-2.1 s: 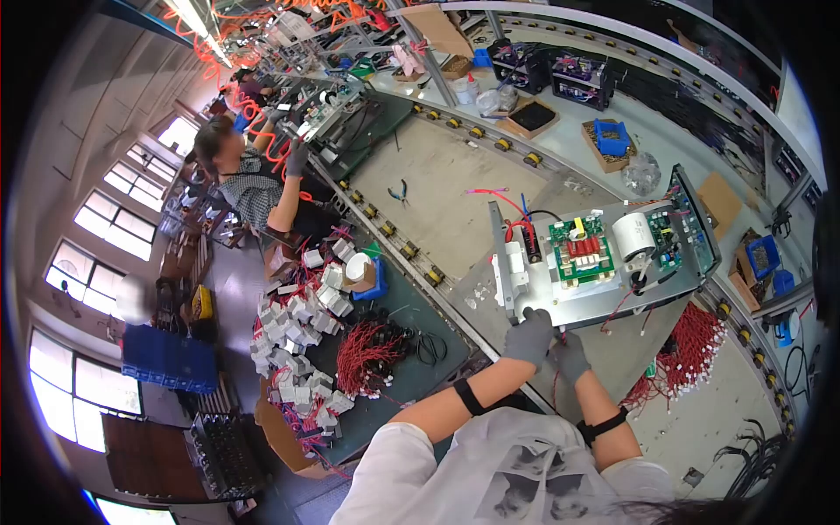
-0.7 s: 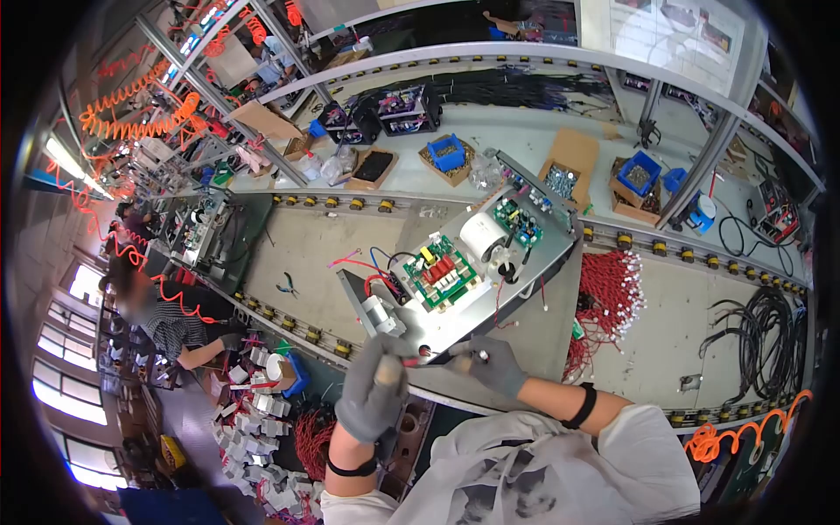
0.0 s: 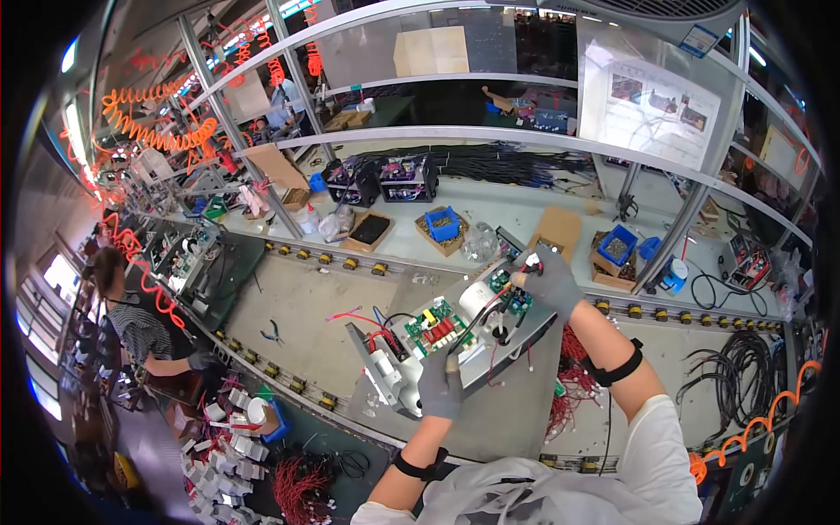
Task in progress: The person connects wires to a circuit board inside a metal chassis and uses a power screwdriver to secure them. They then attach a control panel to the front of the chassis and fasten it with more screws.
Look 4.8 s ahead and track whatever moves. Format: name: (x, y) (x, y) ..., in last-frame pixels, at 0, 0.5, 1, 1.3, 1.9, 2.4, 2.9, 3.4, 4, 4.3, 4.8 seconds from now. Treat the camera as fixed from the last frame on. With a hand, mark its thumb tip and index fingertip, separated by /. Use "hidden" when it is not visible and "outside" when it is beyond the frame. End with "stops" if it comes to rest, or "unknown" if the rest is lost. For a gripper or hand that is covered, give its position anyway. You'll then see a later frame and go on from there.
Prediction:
black cable with red wires and white connector: (475, 322) (458, 325) (455, 337) (462, 347) (461, 350) (462, 350) (460, 351) (462, 355) (454, 346) stops
short black and white sleeved cable: (495, 354) (509, 345) (522, 337) (525, 335) hidden hidden hidden hidden (509, 331) (510, 353) (510, 353)
left hand: (454, 357)/(450, 347) (513, 350)/(506, 330) (520, 371)/(522, 356) (516, 376)/(520, 362) (520, 361)/(522, 352) (524, 361)/(519, 352) (522, 363)/(517, 350) (519, 367)/(517, 353) (498, 365)/(500, 351) (486, 378)/(487, 370) (409, 394)/(387, 388)
right hand: (515, 277)/(519, 271) (521, 267)/(520, 265) (528, 300)/(530, 296) (531, 299)/(532, 291) (532, 301)/(530, 294) (533, 303)/(528, 296) (530, 304)/(521, 300) (532, 305)/(528, 299) (520, 347)/(522, 328) (537, 325)/(540, 318) (536, 328)/(530, 326)

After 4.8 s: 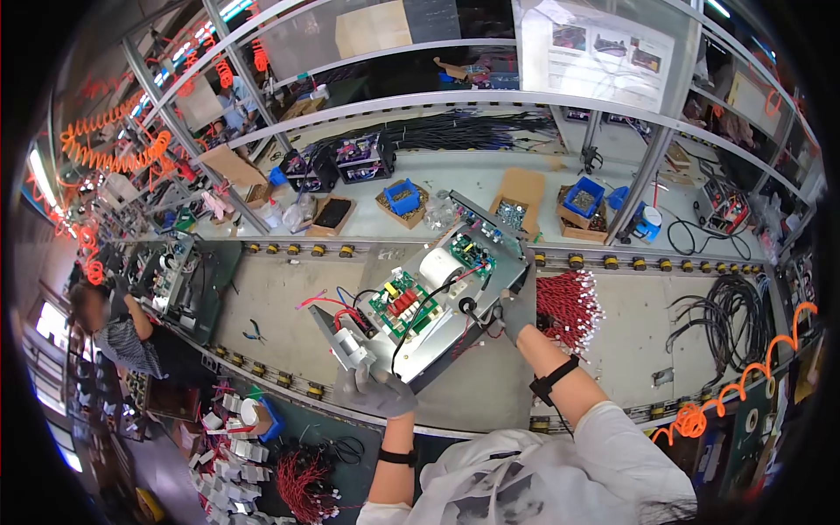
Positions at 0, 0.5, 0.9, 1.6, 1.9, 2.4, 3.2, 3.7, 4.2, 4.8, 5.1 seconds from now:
metal chassis with circuit boards: (423, 299) (429, 312) (422, 312) (419, 312) (421, 313) (408, 310) (413, 310) (417, 313) (421, 314) (442, 317) (452, 315)
short black and white sleeved cable: (476, 319) (463, 343) (457, 336) (453, 335) (469, 337) (456, 326) (438, 306) (449, 310) (443, 295) (488, 319) (499, 342)
thin red and black wire: (475, 341) (475, 341) (475, 341) (475, 341) (475, 341) (475, 341) (475, 341) (475, 341) (475, 341) (493, 374) (499, 385)
left hand: (378, 371)/(355, 367) (459, 359)/(451, 335) (446, 336)/(448, 335) (465, 337)/(451, 323) (475, 334)/(472, 328) (450, 326)/(452, 325) (443, 341)/(443, 333) (455, 342)/(446, 331) (461, 346)/(454, 339) (478, 342)/(474, 320) (500, 339)/(496, 324)
right hand: (503, 289)/(498, 287) (492, 370)/(491, 362) (476, 370)/(474, 362) (483, 359)/(482, 351) (483, 357)/(485, 353) (468, 350)/(475, 351) (451, 358)/(455, 353) (464, 355)/(460, 340) (462, 363)/(460, 356) (463, 372)/(459, 350) (506, 370)/(506, 363)

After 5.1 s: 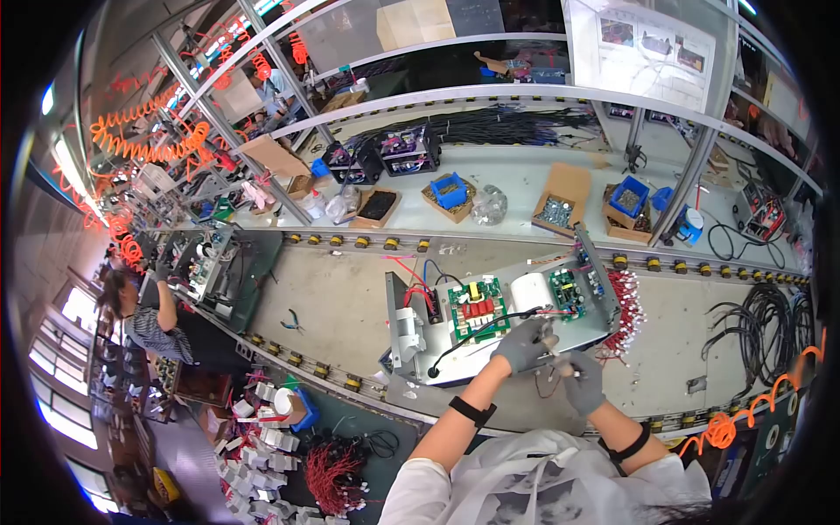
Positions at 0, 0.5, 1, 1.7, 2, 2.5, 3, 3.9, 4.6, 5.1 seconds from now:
metal chassis with circuit boards: (501, 312) (511, 312) (500, 317) (494, 319) (495, 318) (491, 317) (496, 317) (538, 314) stops
black cable with red wires and white connector: (482, 328) (482, 328) (520, 338) (500, 349) (498, 351) (498, 347) (502, 349) (524, 340) stops
short black and white sleeved cable: (549, 341) (578, 344) (587, 342) stops
thin red and black wire: (545, 385) (577, 373) stops
grey work pallet: (486, 341) (486, 341) (486, 341) (486, 341) (486, 341) (486, 341) (486, 341) (486, 341) (506, 344) (517, 346)
left hand: (550, 339)/(545, 323) (511, 356)/(503, 336) (507, 374)/(505, 365) (508, 379)/(502, 365) (509, 379)/(501, 364) (508, 376)/(499, 364) (510, 378)/(500, 365) (383, 367)/(370, 358) unknown
right hand: (555, 370)/(555, 363) (603, 339)/(600, 340) (568, 315)/(560, 282) (588, 263)/(584, 258) (583, 266)/(582, 263) (581, 267)/(579, 264) (578, 267)/(580, 262) (621, 474)/(628, 472) unknown

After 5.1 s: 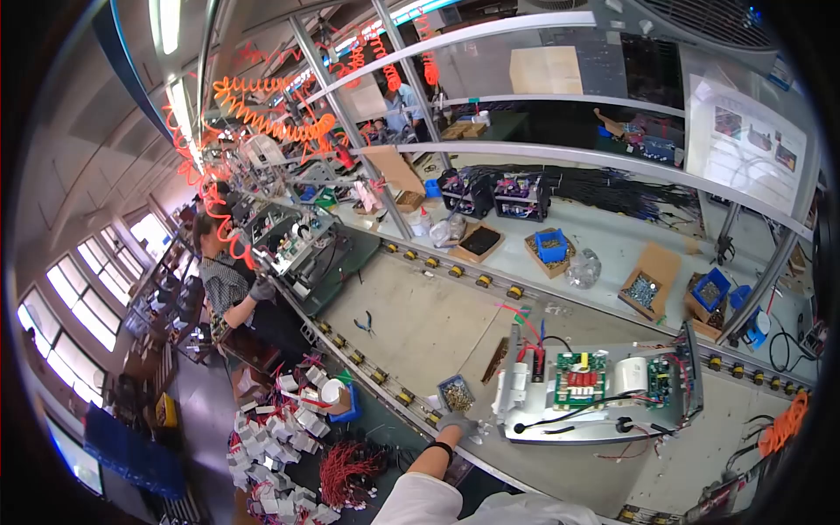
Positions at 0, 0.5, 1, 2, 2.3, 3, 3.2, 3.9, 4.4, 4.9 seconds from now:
red and grey power screwdriver: hidden (728, 464) (722, 475) (728, 490) (737, 488) (732, 456) (733, 453) (752, 434) (747, 426) (722, 401)
grey work pallet: (571, 409) (610, 426) stops
left hand: (477, 421)/(461, 421) (508, 445)/(503, 444) (505, 429)/(505, 420) (481, 405)/(486, 404) (525, 462)/(532, 457) (632, 477)/(637, 486) (638, 476)/(641, 481) (654, 451)/(655, 436) (630, 424)/(638, 428) (633, 439)/(629, 444)
right hand: (725, 489)/(721, 473) (742, 431)/(743, 430) (743, 449)/(743, 445) unknown

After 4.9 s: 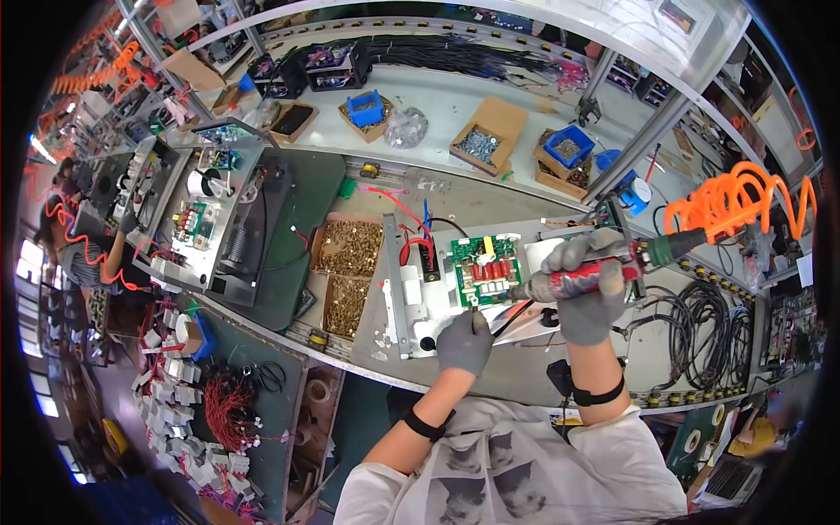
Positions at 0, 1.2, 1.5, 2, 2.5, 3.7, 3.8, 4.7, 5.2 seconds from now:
red and grey power screwdriver: (584, 276) (494, 270) (490, 258) (499, 263) (644, 355) (674, 356) (675, 356) (687, 361) (682, 360)
left hand: (480, 316)/(477, 322) (471, 307)/(468, 316) (472, 308)/(470, 319) (466, 330)/(455, 306) (515, 338)/(507, 315) (558, 330)/(559, 328) (559, 330)/(561, 330) (572, 337)/(570, 330) (567, 331)/(568, 312)
right hand: (614, 268)/(595, 241) (456, 301)/(460, 272) (450, 272)/(458, 263) (459, 272)/(467, 256) (648, 353)/(657, 333) (690, 356)/(690, 338) (692, 357)/(692, 341) (702, 363)/(698, 349) (703, 359)/(702, 345)

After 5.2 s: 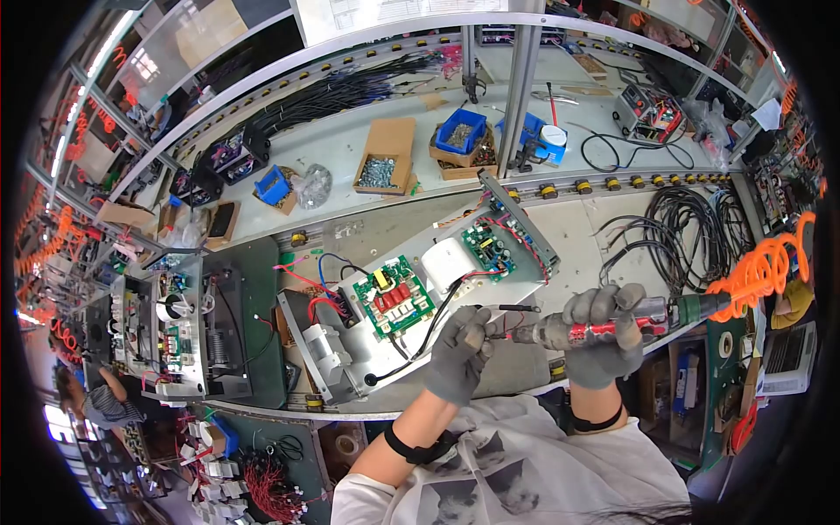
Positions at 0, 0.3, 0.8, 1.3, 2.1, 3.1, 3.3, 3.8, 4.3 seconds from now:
red and grey power screwdriver: (597, 327) (598, 332) (589, 328) (663, 317) (561, 291) (433, 261) (422, 259) (425, 260) (595, 334)
short black and white sleeved cable: (508, 307) (508, 307) (508, 307) (524, 307) (460, 326) (446, 323) (445, 322) (443, 318) (428, 342)
left hand: (474, 331)/(473, 311) (471, 336)/(466, 310) (475, 334)/(473, 318) (517, 321)/(516, 303) (433, 314)/(447, 322) (436, 315)/(447, 320) (438, 315)/(449, 320) (442, 317)/(448, 326) (253, 310)/(256, 292)
right hand: (627, 316)/(622, 298) (627, 327)/(622, 310) (619, 317)/(612, 303) (706, 312)/(702, 291) (585, 278)/(580, 255) (398, 287)/(401, 271) (387, 282)/(393, 269) (390, 284)/(395, 264) (582, 326)/(586, 316)

